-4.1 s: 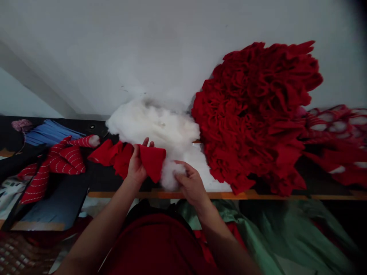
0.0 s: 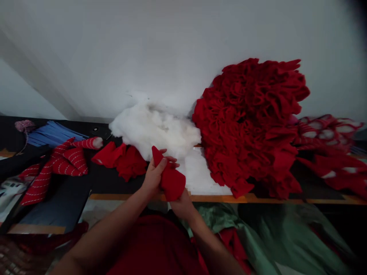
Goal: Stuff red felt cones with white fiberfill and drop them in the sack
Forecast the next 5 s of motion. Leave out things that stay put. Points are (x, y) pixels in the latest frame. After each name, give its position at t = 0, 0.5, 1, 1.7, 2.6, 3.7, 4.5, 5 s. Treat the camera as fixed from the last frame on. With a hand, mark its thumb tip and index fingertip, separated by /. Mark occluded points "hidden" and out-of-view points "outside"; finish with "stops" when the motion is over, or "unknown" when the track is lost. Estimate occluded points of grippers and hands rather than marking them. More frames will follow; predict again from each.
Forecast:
red felt cone: (169, 176) (162, 176) (159, 173) (138, 168) (159, 149) (168, 162) (170, 162) (166, 162)
large white fiberfill wad: hidden hidden hidden hidden hidden (201, 171) (179, 177) (178, 176)
left hand: (167, 158)/(166, 151) (156, 157)/(159, 151) (149, 154)/(153, 153) (137, 157)/(139, 160) (161, 142)/(163, 146) (165, 149)/(173, 154) (172, 171)/(162, 157) (169, 170)/(171, 164)
right hand: (165, 191)/(161, 174) (157, 181)/(150, 170) (158, 182)/(150, 169) (156, 171)/(151, 165) (171, 153)/(178, 146) (206, 174)/(194, 170) (175, 174)/(176, 169) (177, 181)/(178, 170)

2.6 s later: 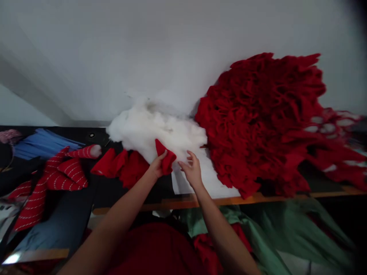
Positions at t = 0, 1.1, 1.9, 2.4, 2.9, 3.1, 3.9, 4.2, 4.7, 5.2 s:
red felt cone: (166, 157) (180, 174) (183, 175) (180, 178) (192, 161) (190, 157) (188, 168) (188, 165) (192, 163) (195, 163)
large white fiberfill wad: hidden (221, 186) (195, 192) (195, 193) (209, 188) (201, 183) (196, 186) (194, 184) (193, 180) (198, 173)
left hand: (168, 149)/(170, 154) (175, 159)/(184, 164) (187, 187)/(173, 170) (184, 187)/(186, 179) (200, 185)/(202, 180) (189, 177)/(192, 174) (182, 160)/(191, 163) (185, 160)/(188, 159) (187, 161)/(195, 163) (197, 173)/(191, 165)
right hand: (179, 161)/(185, 151) (228, 190)/(211, 184) (191, 190)/(191, 183) (195, 200)/(195, 187) (200, 188)/(195, 171) (202, 188)/(206, 169) (207, 174)/(209, 163) (193, 189)/(185, 177) (196, 177)/(203, 161) (198, 176)/(198, 166)

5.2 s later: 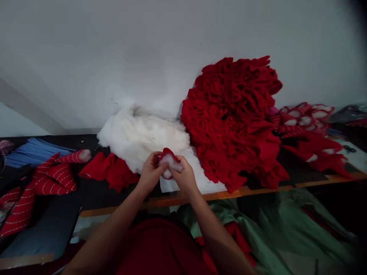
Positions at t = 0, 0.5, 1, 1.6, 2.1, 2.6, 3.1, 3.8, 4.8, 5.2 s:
red felt cone: (168, 157) (168, 159) (168, 165) (179, 164) (172, 160) (172, 158) (175, 162) (175, 165) (173, 167) (172, 162)
large white fiberfill wad: (170, 165) (173, 165) (171, 175) (178, 178) (176, 170) (171, 166) (173, 176) hidden hidden hidden
left hand: (168, 164)/(164, 158) (162, 166)/(162, 159) (170, 171)/(170, 165) (168, 171)/(169, 168) (168, 167)/(170, 160) (170, 169)/(168, 156) (170, 171)/(168, 161) (167, 174)/(171, 160) (167, 168)/(170, 163) (167, 170)/(169, 158)
right hand: (171, 168)/(172, 159) (175, 168)/(179, 161) (176, 165)/(172, 163) (184, 167)/(187, 165) (179, 173)/(181, 160) (178, 173)/(180, 162) (179, 171)/(182, 166) (181, 173)/(181, 165) (177, 175)/(176, 168) (178, 173)/(176, 162)

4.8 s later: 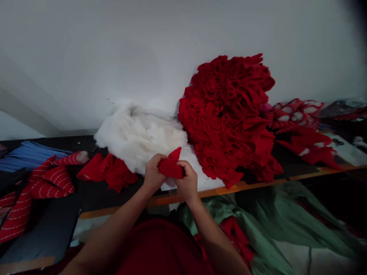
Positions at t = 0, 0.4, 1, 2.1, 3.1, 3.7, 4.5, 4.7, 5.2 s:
red felt cone: (171, 165) (170, 159) (173, 161) (164, 162) (164, 160) (167, 163) (162, 162) (166, 163) (166, 163)
left hand: (166, 166)/(168, 161) (166, 168)/(167, 156) (161, 170)/(172, 158) (156, 164)/(156, 158) (161, 170)/(157, 162) (160, 169)/(158, 166) (160, 173)/(159, 164) (162, 174)/(163, 164) (159, 170)/(159, 164)
right hand: (176, 172)/(175, 166) (177, 171)/(175, 160) (179, 171)/(177, 158) (173, 169)/(174, 163) (173, 172)/(172, 165) (175, 171)/(175, 166) (169, 170)/(168, 161) (171, 168)/(171, 162) (173, 166)/(175, 163)

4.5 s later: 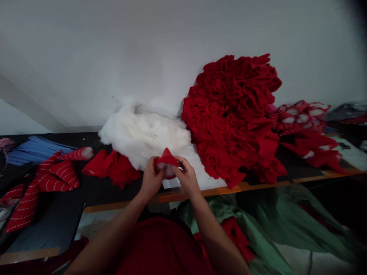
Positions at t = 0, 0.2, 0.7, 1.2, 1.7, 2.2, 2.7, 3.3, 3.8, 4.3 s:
red felt cone: (167, 159) (170, 160) (171, 161) (171, 163) (171, 163) (172, 161) (162, 159) (168, 156) (178, 151) (203, 162)
left hand: (164, 170)/(164, 161) (167, 171)/(168, 161) (164, 167)/(164, 161) (161, 166)/(161, 164) (164, 171)/(164, 162) (164, 167)/(168, 160) (159, 151)/(161, 149) (170, 152)/(169, 151) (186, 152)/(182, 146) (214, 172)/(208, 161)
right hand: (173, 167)/(173, 158) (175, 165)/(176, 160) (178, 163)/(180, 161) (179, 171)/(178, 163) (178, 170)/(180, 161) (182, 166)/(181, 159) (179, 166)/(180, 161) (177, 166)/(175, 161) (188, 163)/(186, 159) (216, 179)/(214, 176)

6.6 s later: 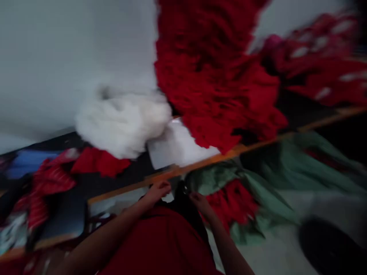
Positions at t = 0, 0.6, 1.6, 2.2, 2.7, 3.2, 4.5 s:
red felt cone: (84, 161) (84, 161) (84, 161) (84, 161) (84, 161) (84, 161) (177, 186)
small white fiberfill tuft: hidden hidden (118, 157) (129, 157) (118, 155) (114, 174) hidden
left hand: (173, 186)/(171, 186) (102, 176)/(104, 173) (94, 163)/(96, 160) (123, 156)/(128, 160) (116, 164)/(120, 164) (63, 174)/(66, 169) (164, 199)/(167, 187)

